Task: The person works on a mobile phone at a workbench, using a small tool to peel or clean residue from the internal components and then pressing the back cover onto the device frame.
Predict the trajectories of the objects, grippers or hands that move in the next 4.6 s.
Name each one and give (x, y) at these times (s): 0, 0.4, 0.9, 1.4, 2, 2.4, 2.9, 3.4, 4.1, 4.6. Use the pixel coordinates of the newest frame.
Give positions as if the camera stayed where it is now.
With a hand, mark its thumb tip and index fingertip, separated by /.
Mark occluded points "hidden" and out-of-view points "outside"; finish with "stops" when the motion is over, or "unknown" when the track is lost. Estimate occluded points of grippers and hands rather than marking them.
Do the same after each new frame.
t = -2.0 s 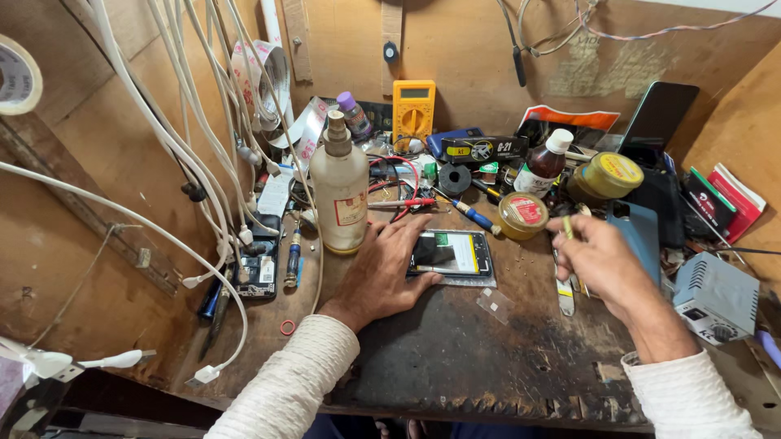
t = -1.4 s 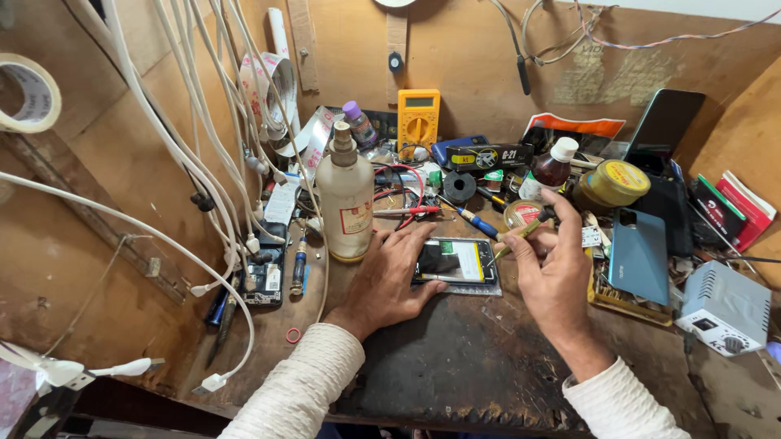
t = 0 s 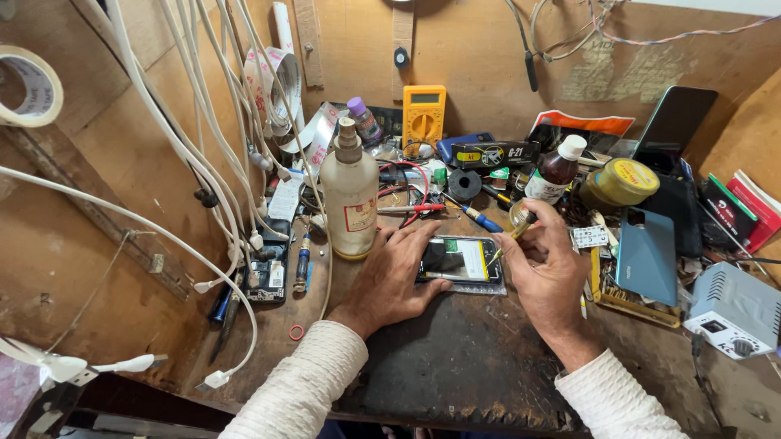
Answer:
small yellow-green screwdriver: (514, 237) (510, 236) (514, 235) (515, 231) (514, 233) (510, 228) (512, 231) (529, 225) (496, 254) (506, 240)
right hand: (501, 237)/(526, 202) (501, 236)/(524, 198) (503, 245)/(523, 198) (504, 231)/(522, 198) (514, 231)/(521, 194) (499, 231)/(516, 194) (513, 225)/(517, 189) (533, 218)/(545, 181) (492, 264)/(502, 259) (499, 248)/(506, 247)

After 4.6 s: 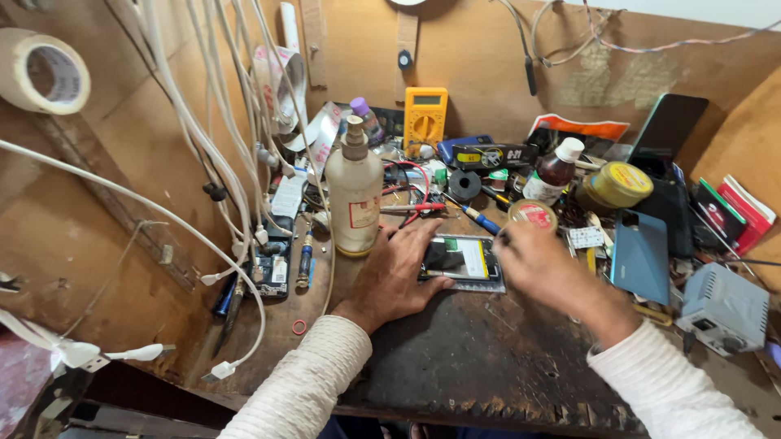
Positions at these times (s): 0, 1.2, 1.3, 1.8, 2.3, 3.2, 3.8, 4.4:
small yellow-green screwdriver: (505, 240) (567, 252) (575, 244) (535, 226) (524, 234) stops
right hand: (499, 247)/(505, 247) (547, 258)/(554, 255) (562, 249)/(566, 249) (527, 223)/(552, 188) (518, 232)/(540, 195) (513, 234)/(537, 195) (511, 239)/(530, 192) (508, 244)/(530, 198)

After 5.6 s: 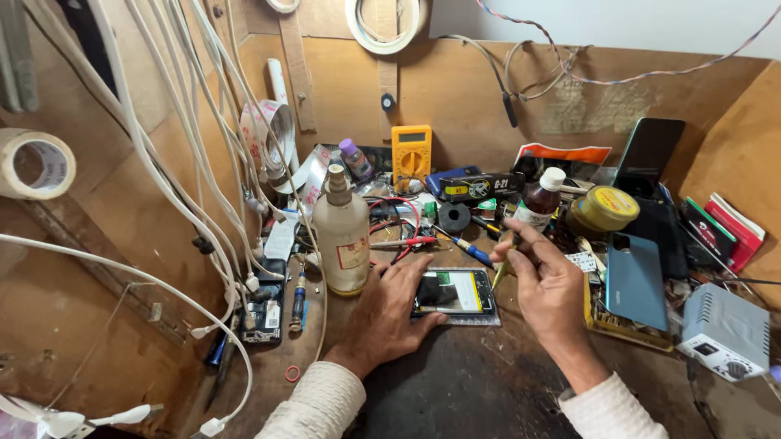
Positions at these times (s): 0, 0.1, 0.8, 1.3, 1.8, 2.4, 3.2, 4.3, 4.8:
small yellow-green screwdriver: (505, 259) (508, 258) (504, 259) (508, 257) (508, 284) (490, 280) (549, 266) (509, 249) (502, 250)
right hand: (508, 251)/(509, 219) (497, 260)/(505, 224) (498, 254)/(507, 224) (508, 251)/(517, 212) (490, 291)/(497, 281) (492, 290)/(500, 288) (535, 273)/(537, 257) (499, 253)/(521, 217) (489, 258)/(505, 219)

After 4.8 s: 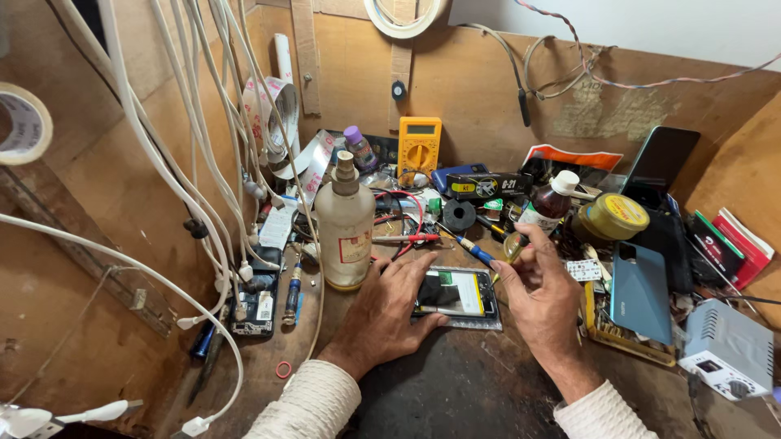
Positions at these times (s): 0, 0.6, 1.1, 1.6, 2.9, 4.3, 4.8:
small yellow-green screwdriver: (512, 257) (511, 256) (507, 258) (512, 253) (513, 254) (501, 272) (545, 287)
right hand: (498, 264)/(519, 225) (497, 258)/(519, 219) (507, 256)/(519, 219) (503, 254)/(518, 222) (510, 251)/(521, 217) (495, 282)/(508, 280) (532, 293)/(537, 289)

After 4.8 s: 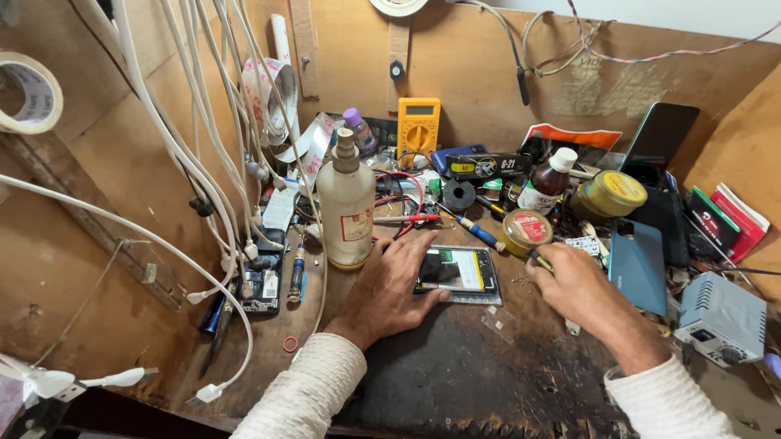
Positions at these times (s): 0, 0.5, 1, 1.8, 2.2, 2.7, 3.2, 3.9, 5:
small yellow-green screwdriver: (543, 262) (531, 221) (502, 235) (498, 232) (500, 232) (497, 237) (496, 234) (495, 230) (486, 255)
right hand: (530, 267)/(535, 264) (523, 230)/(515, 220) (496, 234)/(518, 195) (483, 241)/(503, 202) (487, 246)/(503, 198) (499, 223)/(506, 195) (489, 231)/(500, 193) (491, 225)/(502, 193) (482, 267)/(487, 252)

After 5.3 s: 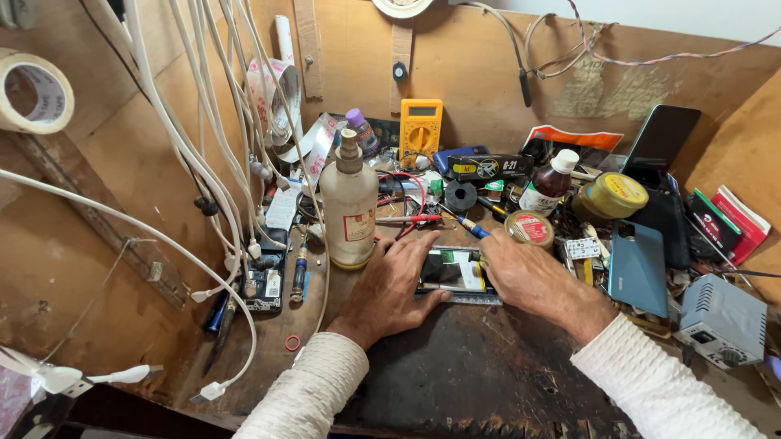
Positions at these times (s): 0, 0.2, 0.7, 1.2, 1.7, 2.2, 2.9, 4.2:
small yellow-green screwdriver: (484, 259) (490, 249) (534, 260) (521, 211) (511, 220) (504, 220) stops
right hand: (489, 261)/(489, 246) (492, 256)/(498, 249) (538, 271)/(540, 265) (515, 212)/(514, 206) (508, 216)/(526, 182) (494, 220)/(512, 185) (494, 217)/(508, 183) (498, 208)/(504, 181)

